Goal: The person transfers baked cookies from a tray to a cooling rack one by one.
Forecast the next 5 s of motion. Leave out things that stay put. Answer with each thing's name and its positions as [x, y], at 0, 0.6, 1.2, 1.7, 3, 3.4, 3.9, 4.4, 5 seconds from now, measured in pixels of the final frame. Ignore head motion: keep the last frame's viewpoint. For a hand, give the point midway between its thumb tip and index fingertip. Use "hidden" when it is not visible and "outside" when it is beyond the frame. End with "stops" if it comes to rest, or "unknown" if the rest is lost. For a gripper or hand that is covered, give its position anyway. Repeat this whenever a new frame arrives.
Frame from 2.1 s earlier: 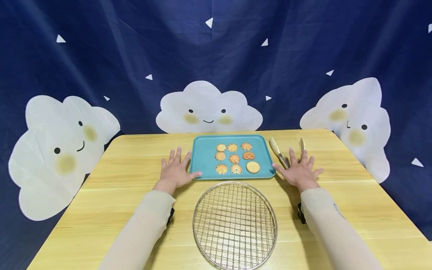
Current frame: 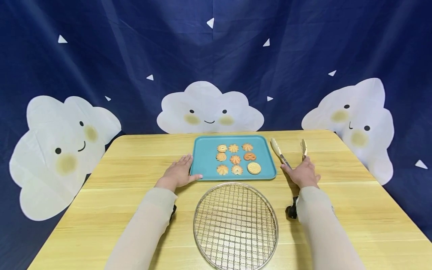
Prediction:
metal tongs with cream tips: [291, 156] [291, 154] [290, 149] [286, 149] [279, 152] [275, 155] [273, 163] [274, 166] [273, 169]
right hand: [295, 161] [296, 160] [296, 155] [292, 152] [287, 156] [285, 159] [283, 166] [284, 169] [283, 172]

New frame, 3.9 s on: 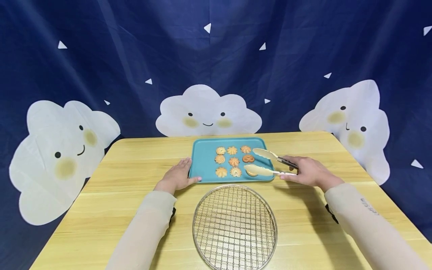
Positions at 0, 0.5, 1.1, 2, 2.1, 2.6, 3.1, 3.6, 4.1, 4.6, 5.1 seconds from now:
metal tongs with cream tips: [271, 164] [272, 167] [272, 170] [272, 167] [271, 167] [267, 176] [262, 190] [257, 203] [255, 218] [253, 229] [253, 233]
large round yellow biscuit: [252, 171] [252, 171] [253, 169] [251, 166] [250, 166] [244, 175] [238, 191] [232, 208] [229, 225] [230, 241] [231, 247]
right hand: [281, 167] [282, 170] [281, 173] [282, 171] [281, 172] [278, 179] [273, 191] [267, 202] [264, 214] [264, 224] [265, 228]

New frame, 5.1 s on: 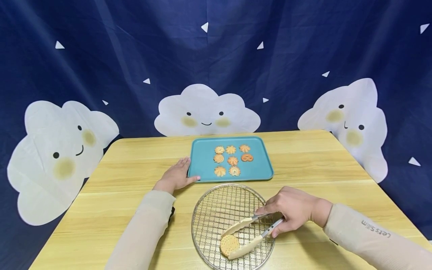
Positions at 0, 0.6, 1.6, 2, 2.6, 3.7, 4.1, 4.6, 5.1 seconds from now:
metal tongs with cream tips: [251, 232] [252, 232] [244, 192] [242, 186] [243, 178] [250, 172] stops
right hand: [263, 227] [263, 226] [255, 194] [253, 189] [254, 183] [259, 176] stops

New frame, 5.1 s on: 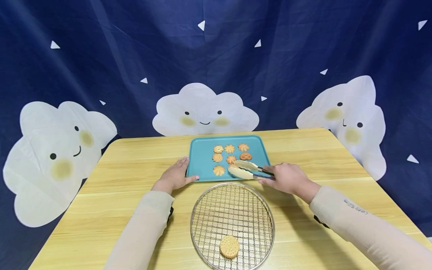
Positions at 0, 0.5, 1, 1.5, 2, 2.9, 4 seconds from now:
metal tongs with cream tips: [250, 170] [250, 170] [244, 182] [239, 196] [235, 211] [233, 222] [232, 212]
swirl cookie with center hole: [233, 168] [229, 165] [221, 181] [214, 197] [210, 215] [207, 232] [209, 234]
right hand: [261, 175] [260, 175] [255, 187] [251, 198] [247, 209] [243, 216] [242, 210]

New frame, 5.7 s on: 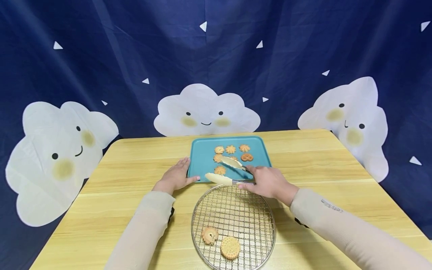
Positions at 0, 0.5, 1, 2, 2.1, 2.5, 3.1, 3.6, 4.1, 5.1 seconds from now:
metal tongs with cream tips: [232, 173] [234, 171] [234, 172] [239, 171] [240, 171] [244, 175] [256, 189] [267, 200] [272, 213] [278, 229]
flower-shaped golden cookie: [220, 171] [220, 171] [221, 169] [222, 167] [222, 167] [225, 172] [233, 189] [240, 203] [246, 221] [256, 244]
right hand: [242, 176] [241, 174] [242, 174] [248, 174] [249, 174] [255, 179] [268, 191] [278, 201] [285, 211] [291, 225]

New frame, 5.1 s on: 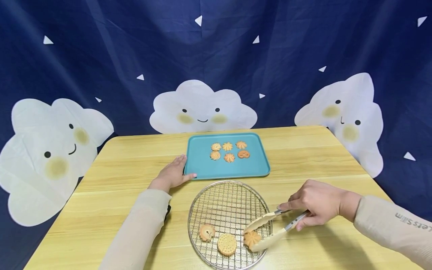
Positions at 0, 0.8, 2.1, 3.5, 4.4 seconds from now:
metal tongs with cream tips: [274, 226] [271, 218] [256, 182] [257, 160] [256, 160]
right hand: [287, 221] [283, 212] [266, 182] [267, 165] [266, 165]

